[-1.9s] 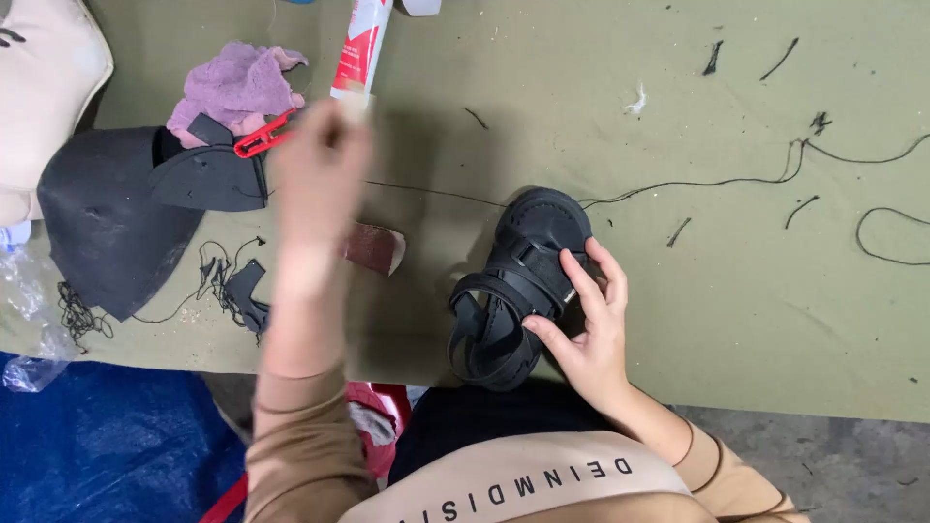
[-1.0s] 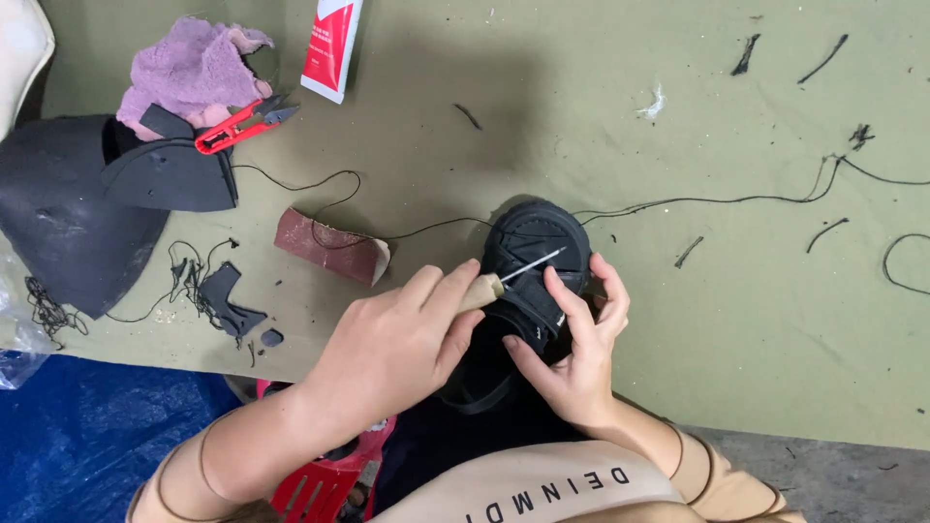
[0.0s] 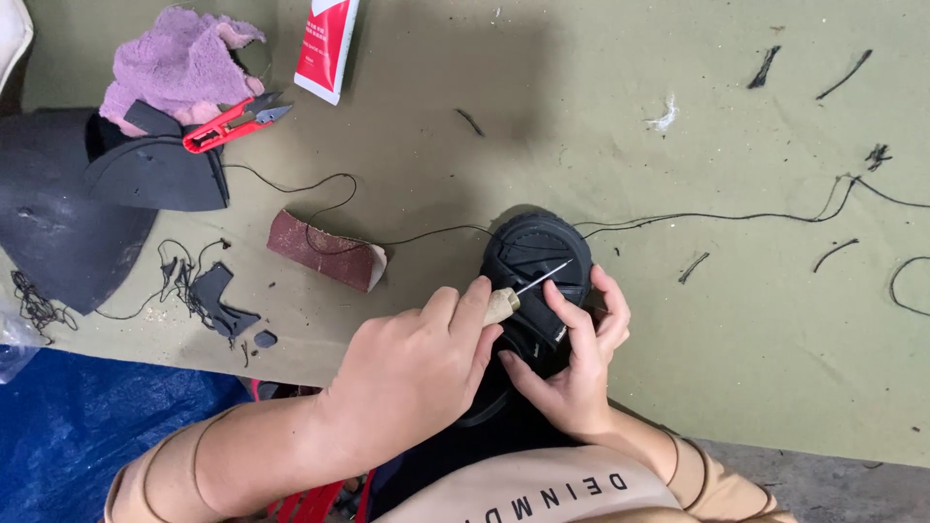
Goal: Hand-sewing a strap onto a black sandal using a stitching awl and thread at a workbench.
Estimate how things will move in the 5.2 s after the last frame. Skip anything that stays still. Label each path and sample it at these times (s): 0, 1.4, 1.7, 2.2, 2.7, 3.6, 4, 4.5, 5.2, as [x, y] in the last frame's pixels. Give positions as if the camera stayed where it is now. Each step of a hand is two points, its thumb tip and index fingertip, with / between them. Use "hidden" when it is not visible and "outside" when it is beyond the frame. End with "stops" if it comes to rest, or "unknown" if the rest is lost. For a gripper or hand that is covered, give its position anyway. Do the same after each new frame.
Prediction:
black strap sandal: [532, 305] [536, 305] [537, 302] [548, 294] [549, 289] [545, 289] [537, 299] stops
wooden-handled stitching awl: [503, 302] [513, 298] [519, 295] [538, 284] [545, 276] [530, 275] [512, 280] [502, 292] [512, 288]
left hand: [493, 327]/[480, 281] [471, 326]/[475, 302] [485, 322]/[481, 325] [526, 292]/[500, 303] [530, 287]/[507, 288] [529, 294]/[500, 272] [505, 298]/[488, 274] [489, 325]/[463, 303] [508, 315]/[476, 298]
right hand: [506, 350]/[548, 289] [514, 342]/[553, 290] [517, 340]/[554, 288] [524, 340]/[560, 286] [537, 336]/[563, 283] [543, 328]/[558, 282] [527, 339]/[545, 290] stops

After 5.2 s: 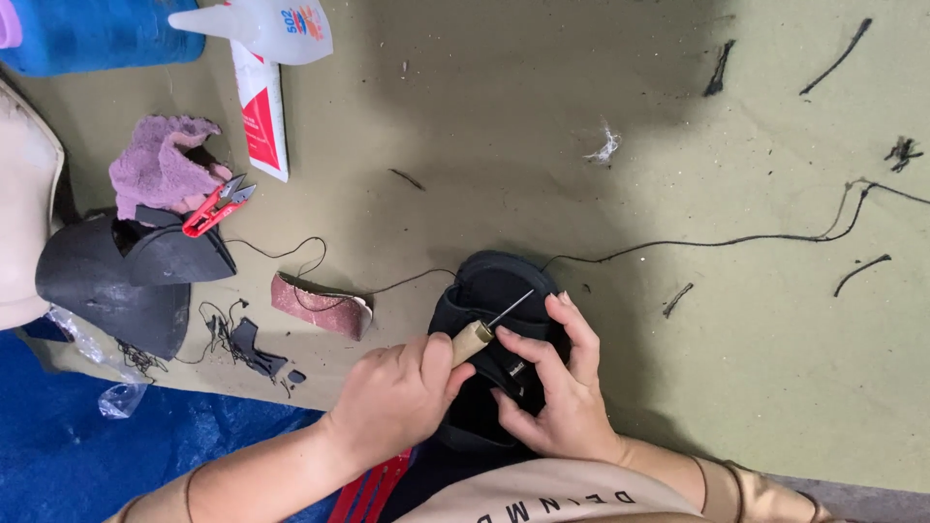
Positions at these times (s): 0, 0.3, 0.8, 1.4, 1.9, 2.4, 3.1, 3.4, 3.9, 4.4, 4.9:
black strap sandal: [494, 353] [498, 349] [500, 346] [501, 347] [490, 348] [492, 340] [488, 343] [471, 356] [451, 395] [451, 408] [439, 455]
wooden-handled stitching awl: [474, 337] [478, 332] [484, 326] [487, 321] [466, 327] [477, 319] [475, 314] [445, 329] [421, 366] [420, 384] [408, 442]
long black thread: [705, 244] [705, 244] [705, 244] [705, 244] [705, 244] [705, 244] [705, 244] [705, 244] [678, 276] [665, 241] [663, 357]
left hand: [470, 367]/[437, 352] [473, 362]/[439, 365] [478, 355]/[445, 354] [483, 349]/[448, 350] [445, 370]/[408, 355] [463, 349]/[426, 347] [464, 337]/[430, 335] [433, 358]/[409, 351] [415, 385]/[378, 386] [414, 400]/[376, 401] [400, 453]/[367, 439]
right hand: [500, 385]/[506, 336] [513, 382]/[506, 334] [519, 383]/[507, 334] [523, 384]/[506, 333] [519, 389]/[505, 343] [527, 388]/[502, 341] [513, 379]/[501, 335] [597, 358]/[599, 312] [689, 387]/[661, 397] [786, 359]/[686, 409] [715, 441]/[641, 516]

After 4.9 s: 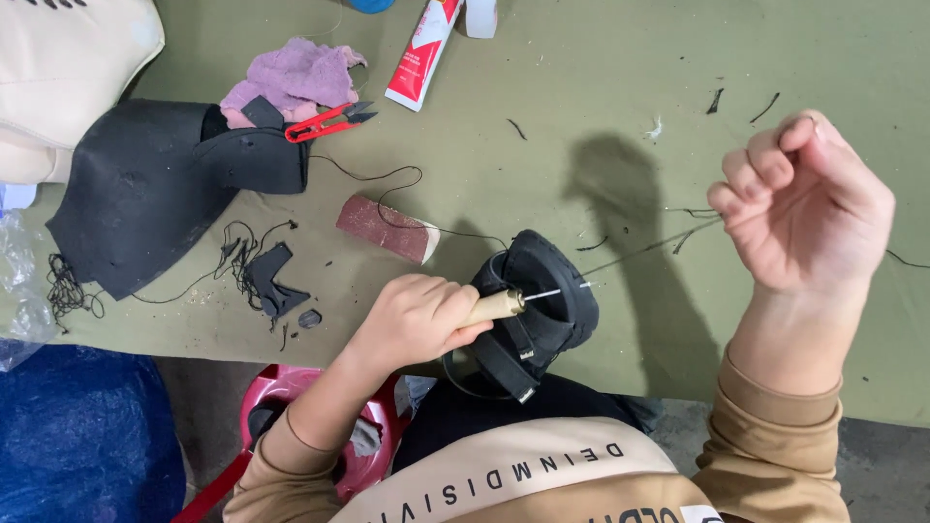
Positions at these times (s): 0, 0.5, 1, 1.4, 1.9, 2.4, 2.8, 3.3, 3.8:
wooden-handled stitching awl: [500, 305] [496, 312] [496, 295] [495, 292] [493, 290] stops
long black thread: [705, 225] [705, 238] [669, 229] [609, 236] [607, 242] [587, 250] [586, 248] [658, 180] [668, 171]
right hand: [804, 138]/[792, 147] [803, 163]/[786, 176] [689, 165]/[694, 157] [597, 247]/[599, 230] [608, 249]/[606, 231] [593, 261]/[587, 256] [591, 253]/[585, 251] [679, 184]/[677, 198] [707, 168]/[707, 192]

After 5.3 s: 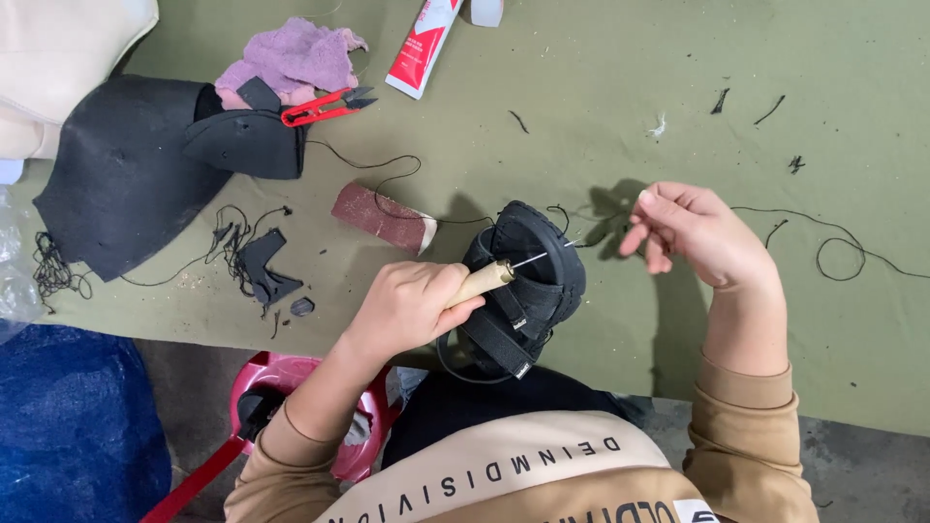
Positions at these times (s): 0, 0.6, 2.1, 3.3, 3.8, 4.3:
wooden-handled stitching awl: [491, 276] [490, 277] [492, 274] [495, 278] [490, 273] [513, 258]
long black thread: [628, 218] [641, 241] [577, 231] [584, 239] [628, 235] [643, 233]
left hand: [479, 296]/[443, 292] [480, 295]/[445, 292] [475, 297]/[463, 281] [477, 302]/[463, 286] [474, 297]/[462, 282] [503, 288]/[481, 282]
right hand: [640, 196]/[641, 225] [656, 245]/[664, 247] [582, 254]/[585, 237] [588, 240]/[590, 233] [543, 276]/[570, 229] [557, 242]/[570, 231]

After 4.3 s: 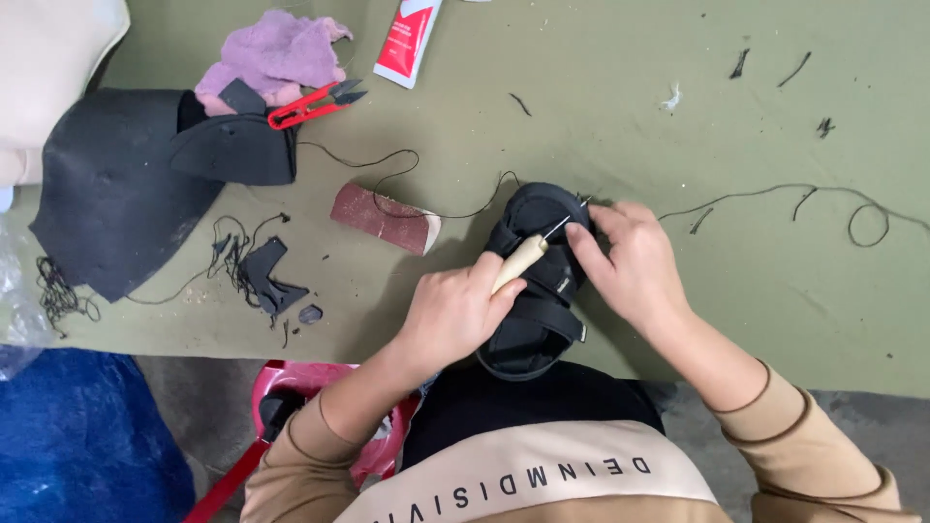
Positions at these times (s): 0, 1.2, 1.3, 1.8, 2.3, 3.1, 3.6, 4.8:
black strap sandal: [532, 282] [516, 311] [514, 313] [515, 317] [515, 301] [521, 300] [524, 298] [533, 296]
wooden-handled stitching awl: [525, 254] [499, 302] [499, 303] [493, 313] [492, 293] [496, 300] [500, 301] [512, 301]
long black thread: [663, 216] [625, 254] [626, 254] [630, 259] [648, 240] [583, 232] [598, 227] [670, 224]
left hand: [516, 286]/[492, 280] [484, 332]/[465, 324] [485, 332]/[466, 316] [481, 343]/[472, 348] [482, 326]/[464, 325] [487, 337]/[472, 328] [490, 337]/[476, 328] [499, 331]/[483, 341]
right hand: [570, 233]/[584, 219] [543, 270]/[545, 255] [546, 272]/[548, 256] [547, 278]/[549, 269] [552, 263]/[553, 250] [567, 229]/[563, 231] [582, 243]/[577, 233] [563, 254]/[584, 245]

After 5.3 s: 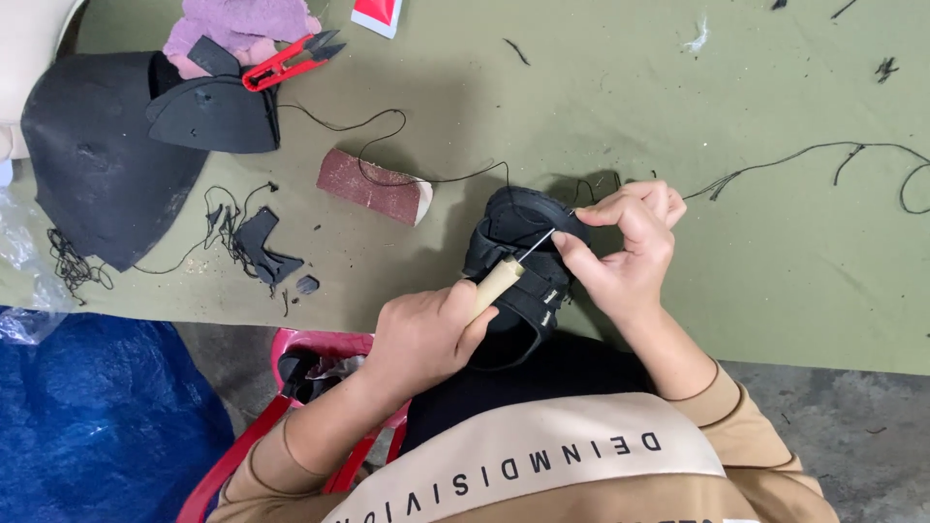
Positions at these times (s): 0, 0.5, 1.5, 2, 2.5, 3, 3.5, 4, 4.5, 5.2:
black strap sandal: [519, 276] [518, 277] [512, 273] [510, 272] [506, 274] [528, 257] [533, 252] [531, 243] stops
wooden-handled stitching awl: [501, 278] [495, 279] [491, 282] [488, 284] [483, 289] [479, 279] [480, 266] [503, 227] [495, 232] [491, 223]
long black thread: [686, 198] [681, 200] [676, 201] [670, 204] [666, 210] [681, 200] [687, 200] [690, 202] [706, 197] [707, 191]
left hand: [487, 311]/[464, 303] [468, 298]/[481, 325] [481, 316]/[461, 313] [477, 317]/[457, 313] [473, 324]/[452, 325] [467, 312]/[452, 320] [471, 304]/[450, 303] [494, 268]/[468, 266] [494, 274]/[466, 272] [488, 260]/[456, 273]
right hand: [559, 227]/[579, 221] [553, 228]/[573, 220] [550, 225]/[573, 215] [542, 228]/[572, 208] [533, 232]/[587, 189] [573, 207]/[621, 166] [568, 203]/[585, 169] [565, 168]/[568, 157] [581, 152]/[576, 148] [578, 150]/[582, 148]

